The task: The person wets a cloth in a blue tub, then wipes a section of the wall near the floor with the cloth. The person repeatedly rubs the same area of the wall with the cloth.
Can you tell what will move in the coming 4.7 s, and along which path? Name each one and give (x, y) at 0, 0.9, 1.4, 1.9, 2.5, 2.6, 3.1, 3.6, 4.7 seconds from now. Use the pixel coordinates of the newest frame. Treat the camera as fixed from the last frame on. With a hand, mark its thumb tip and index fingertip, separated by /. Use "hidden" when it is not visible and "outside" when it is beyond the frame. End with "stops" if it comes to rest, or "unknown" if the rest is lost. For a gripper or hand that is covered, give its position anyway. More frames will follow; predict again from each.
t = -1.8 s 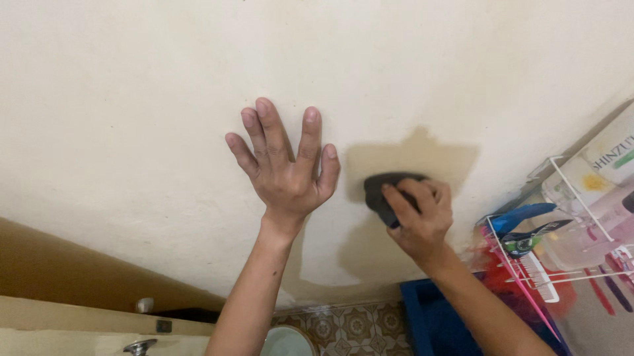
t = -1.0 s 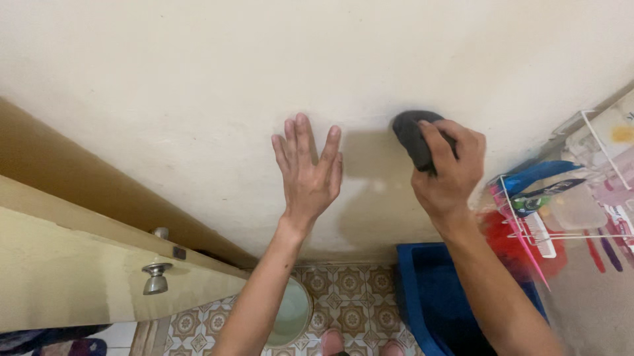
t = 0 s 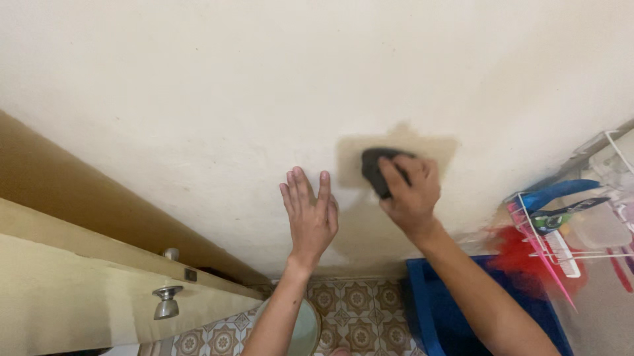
dark gray cloth: (382, 169) (367, 201) (396, 151) (373, 203) (382, 190) (374, 201) (387, 179) (353, 220) (325, 259)
left hand: (329, 198)/(324, 173) (331, 202)/(330, 176) (329, 206)/(330, 177) (330, 206)/(328, 177) (331, 205)/(329, 176) (330, 203)/(327, 175) (324, 200)/(326, 170) (317, 202)/(320, 169) (318, 254)/(314, 242)
right hand: (388, 180)/(382, 160) (374, 211)/(360, 192) (396, 164)/(394, 146) (384, 218)/(368, 196) (390, 207)/(380, 183) (386, 215)/(374, 192) (391, 189)/(392, 169) (362, 228)/(357, 211) (336, 267)/(339, 237)

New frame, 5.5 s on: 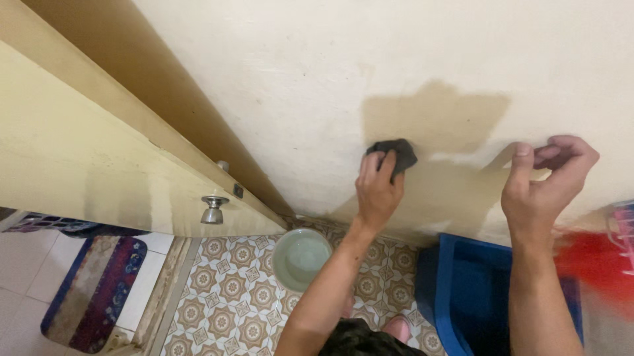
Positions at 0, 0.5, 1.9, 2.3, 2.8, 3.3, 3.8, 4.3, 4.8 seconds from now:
dark gray cloth: (394, 156) (331, 148) (339, 151) (285, 140) (335, 145) (339, 154) (290, 116) (381, 153) (355, 130)
left hand: (398, 166)/(393, 148) (330, 158)/(321, 136) (333, 155)/(323, 144) (283, 142)/(270, 135) (327, 154)/(321, 139) (335, 160)/(325, 146) (286, 124)/(271, 110) (376, 158)/(368, 145) (355, 131)/(345, 127)
right hand: (525, 146)/(552, 142) (516, 156)/(542, 146) (505, 164)/(533, 155) (488, 160)/(525, 156) (510, 160)/(535, 152) (493, 159)/(524, 154) (500, 158)/(528, 152) (497, 158)/(528, 153) (498, 154)/(536, 151)

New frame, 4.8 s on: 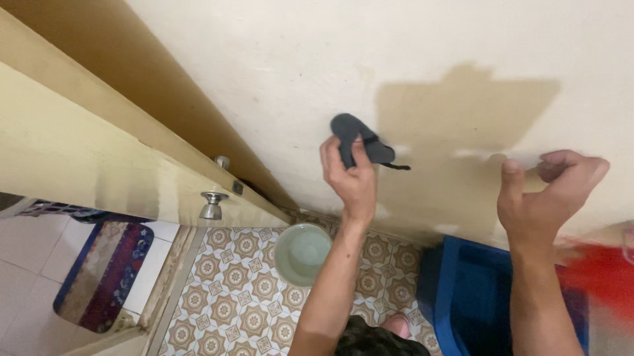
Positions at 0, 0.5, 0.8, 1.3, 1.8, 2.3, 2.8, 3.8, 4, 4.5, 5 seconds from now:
dark gray cloth: (359, 139) (329, 137) (314, 130) (391, 152) (322, 141) (384, 161) (315, 143) (307, 131) (374, 151) (355, 152) (390, 159)
left hand: (359, 141)/(349, 136) (320, 136)/(310, 132) (309, 131)/(300, 126) (384, 155)/(374, 144) (318, 142)/(307, 132) (374, 164)/(365, 153) (312, 139)/(297, 131) (301, 133)/(292, 124) (370, 153)/(362, 142) (348, 155)/(341, 142) (385, 161)/(377, 151)
right hand: (505, 171)/(546, 170) (516, 172)/(544, 170) (514, 173)/(546, 174) (512, 172)/(543, 173) (505, 175)/(538, 177) (518, 175)/(543, 176) (501, 171)/(534, 177) (511, 171)/(535, 169) stops

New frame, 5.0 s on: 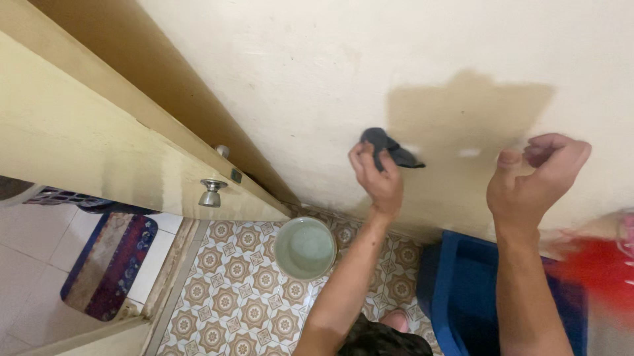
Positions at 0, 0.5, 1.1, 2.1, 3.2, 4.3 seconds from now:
dark gray cloth: (386, 148) (357, 148) (405, 162) (356, 136) (323, 131) (339, 132)
left hand: (381, 150)/(373, 141) (353, 150)/(352, 138) (400, 162)/(392, 154) (353, 139)/(347, 130) (311, 132)/(298, 120) (330, 133)/(318, 115)
right hand: (505, 155)/(531, 154) (514, 160)/(540, 153) (511, 155)/(537, 153) (513, 164)/(545, 159) (521, 165)/(536, 160) (436, 135)/(432, 126)

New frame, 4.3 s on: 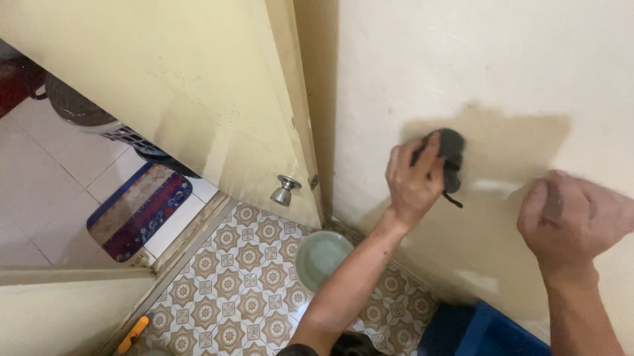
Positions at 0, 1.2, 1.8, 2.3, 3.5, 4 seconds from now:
dark gray cloth: (445, 156) (365, 116) (347, 131) (362, 143) (382, 149) (365, 138)
left hand: (431, 154)/(431, 134) (360, 116)/(347, 101) (343, 129)/(334, 121) (353, 136)/(343, 130) (363, 128)/(357, 123) (344, 116)/(339, 112)
right hand: (549, 192)/(553, 182) (553, 194)/(562, 193) (561, 194)/(563, 195) (556, 194)/(567, 189) (564, 194)/(565, 198) (539, 190)/(551, 193)

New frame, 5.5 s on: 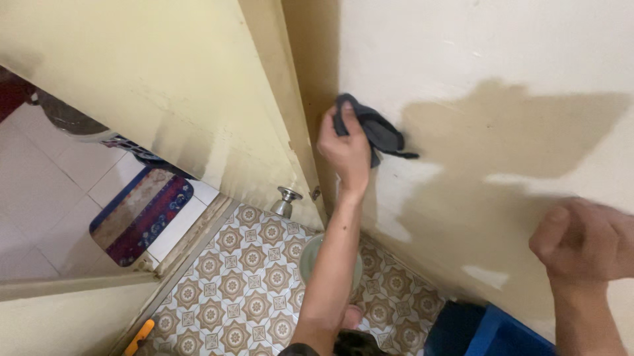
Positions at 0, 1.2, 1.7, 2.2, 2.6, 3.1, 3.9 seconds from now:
dark gray cloth: (369, 127) (391, 149) (427, 169) (435, 188) (395, 168) (383, 159) (390, 166)
left hand: (349, 105)/(344, 104) (378, 139)/(368, 128) (414, 152)/(406, 142) (422, 172)/(415, 159) (380, 152)/(372, 140) (361, 139)/(354, 128) (371, 154)/(363, 145)
right hand: (565, 214)/(571, 211) (544, 197)/(554, 200) (550, 200)/(559, 201) (541, 199)/(553, 198) (548, 199)/(560, 197) (550, 199)/(560, 199) (541, 193)/(556, 194)

